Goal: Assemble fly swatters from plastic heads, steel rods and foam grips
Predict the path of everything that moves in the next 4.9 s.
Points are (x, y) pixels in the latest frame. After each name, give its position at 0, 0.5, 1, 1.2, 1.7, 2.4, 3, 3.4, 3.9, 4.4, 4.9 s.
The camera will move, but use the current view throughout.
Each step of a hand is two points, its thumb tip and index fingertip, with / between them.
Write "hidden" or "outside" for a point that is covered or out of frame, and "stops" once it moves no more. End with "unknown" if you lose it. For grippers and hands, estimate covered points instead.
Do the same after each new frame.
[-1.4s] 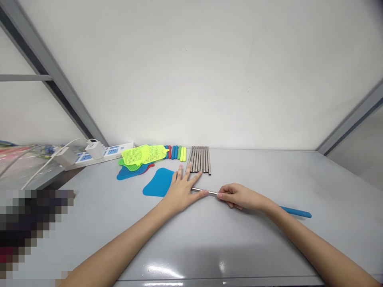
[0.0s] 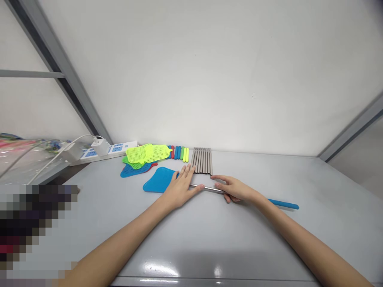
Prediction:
left hand: (202, 187)/(196, 167) (214, 177)/(215, 175) (211, 173)/(216, 173) (210, 173)/(215, 173) (209, 173)/(214, 174) (210, 173)/(216, 171) (211, 174)/(215, 165) (210, 172)/(217, 169) (212, 172)/(217, 169) (196, 175)/(200, 160) (199, 172)/(203, 167)
right hand: (216, 185)/(213, 179) (219, 186)/(218, 195) (219, 190)/(215, 197) (219, 191)/(215, 197) (219, 190)/(216, 198) (219, 189)/(215, 196) (219, 189)/(217, 197) (219, 189)/(216, 196) (219, 189)/(216, 196) (220, 189)/(218, 198) (219, 191)/(218, 201)

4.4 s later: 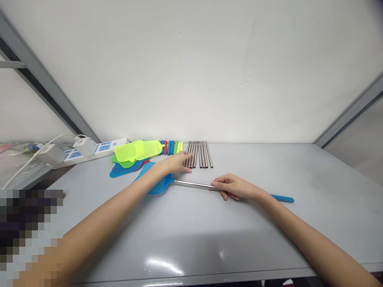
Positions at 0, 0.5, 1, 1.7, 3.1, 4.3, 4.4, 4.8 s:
blue fly swatter with steel rod and blue grip: (208, 187) (208, 188) (208, 188) (209, 191) (211, 205) stops
left hand: (191, 171)/(194, 154) (194, 167)/(197, 161) (198, 166)/(201, 166) (204, 187)/(198, 192) (204, 208)/(197, 210) (187, 193)/(184, 199) (189, 193)/(184, 200) (195, 209)/(179, 210)
right hand: (215, 184)/(213, 193) (214, 186)/(214, 195) (214, 186)/(213, 194) (214, 197)/(212, 198) (216, 204)/(222, 215) (220, 208)/(224, 216) (220, 208)/(223, 215) (219, 208)/(222, 210)

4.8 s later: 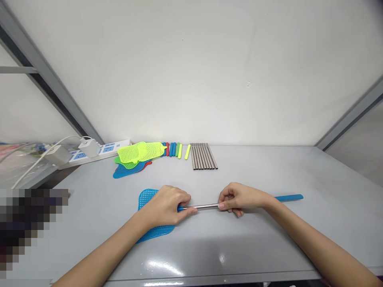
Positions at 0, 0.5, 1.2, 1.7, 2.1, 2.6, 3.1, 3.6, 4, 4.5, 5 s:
blue fly swatter with steel rod and blue grip: (214, 206) (212, 204) (214, 214) (210, 210) (211, 201) (213, 211) (211, 206) (210, 204) (212, 212) (208, 211) (211, 201)
left hand: (196, 209)/(180, 210) (198, 209)/(185, 215) (200, 219)/(187, 222) (202, 212)/(196, 217) (196, 206)/(189, 212) (198, 213)/(191, 217) (197, 208)/(189, 213) (195, 207)/(186, 212) (199, 213)/(192, 215) (200, 212)/(191, 216) (195, 201)/(188, 208)
right hand: (221, 209)/(224, 211) (220, 203)/(226, 210) (221, 214)/(230, 223) (218, 215)/(219, 220) (218, 201)/(224, 210) (220, 211)/(231, 218) (219, 210)/(223, 214) (219, 206)/(226, 218) (218, 211)/(230, 219) (213, 211)/(219, 224) (223, 205)/(226, 209)

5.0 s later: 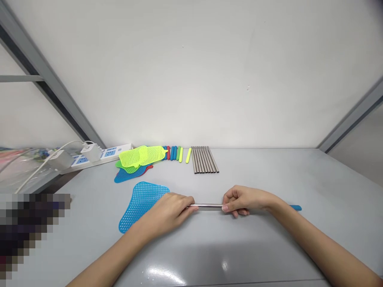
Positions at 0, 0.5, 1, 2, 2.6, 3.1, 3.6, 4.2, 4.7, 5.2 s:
blue fly swatter with steel rod and blue grip: (212, 206) (212, 200) (215, 203) (216, 212) (217, 207) (212, 195) (212, 196) (212, 199) stops
left hand: (197, 207)/(190, 213) (188, 202)/(183, 208) (192, 207)/(184, 214) (194, 211)/(189, 219) (199, 210)/(191, 217) (190, 199)/(184, 207) (187, 200)/(180, 208) (187, 201)/(180, 208) (186, 200)/(179, 206) (188, 200)/(184, 206)
right hand: (225, 211)/(228, 214) (226, 204)/(230, 209) (229, 205)/(233, 213) (226, 213)/(235, 220) (227, 206)/(229, 211) (238, 196)/(245, 198) (235, 195)/(246, 203) (233, 199)/(246, 206) (231, 200)/(242, 209) (228, 200)/(233, 211)

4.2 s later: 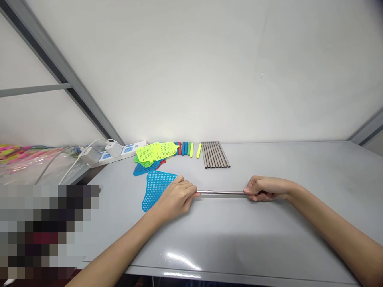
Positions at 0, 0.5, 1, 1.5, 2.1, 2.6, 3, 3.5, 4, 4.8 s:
left hand: (198, 193)/(192, 200) (197, 192)/(191, 198) (199, 193)/(196, 198) (202, 194)/(198, 200) (203, 196)/(197, 202) stops
right hand: (245, 193)/(259, 200) (242, 194)/(255, 203) (239, 194)/(245, 205) (237, 195)/(245, 204) (237, 194)/(241, 205) (237, 195)/(243, 204) (238, 196)/(243, 204) (236, 196)/(243, 205) (236, 196)/(242, 204) (236, 195)/(241, 204)

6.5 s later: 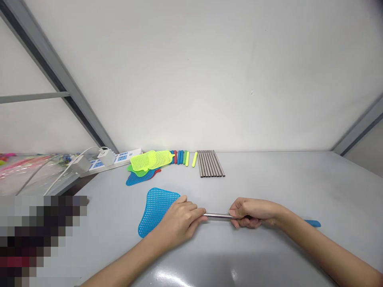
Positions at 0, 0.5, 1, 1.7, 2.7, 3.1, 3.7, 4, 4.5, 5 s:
blue fly swatter with steel rod and blue grip: (223, 215) (221, 212) (221, 213) (221, 213) (222, 216) (223, 225) (220, 221) (222, 212) (225, 204) (224, 213)
left hand: (205, 217)/(205, 216) (207, 214)/(198, 222) (207, 214)/(199, 223) (207, 214)/(199, 223) (207, 219)/(200, 222) (209, 225)/(202, 227) (205, 205)/(207, 198) (174, 174)/(171, 169) (178, 177)/(172, 186) (175, 179)/(170, 188)
right hand: (231, 216)/(239, 228) (227, 215)/(234, 220) (227, 215)/(234, 221) (227, 215)/(235, 221) (226, 218)/(236, 228) (224, 224)/(234, 235) (219, 220)/(228, 237) (223, 212)/(230, 227) (225, 209)/(238, 215) (221, 218)/(231, 228)

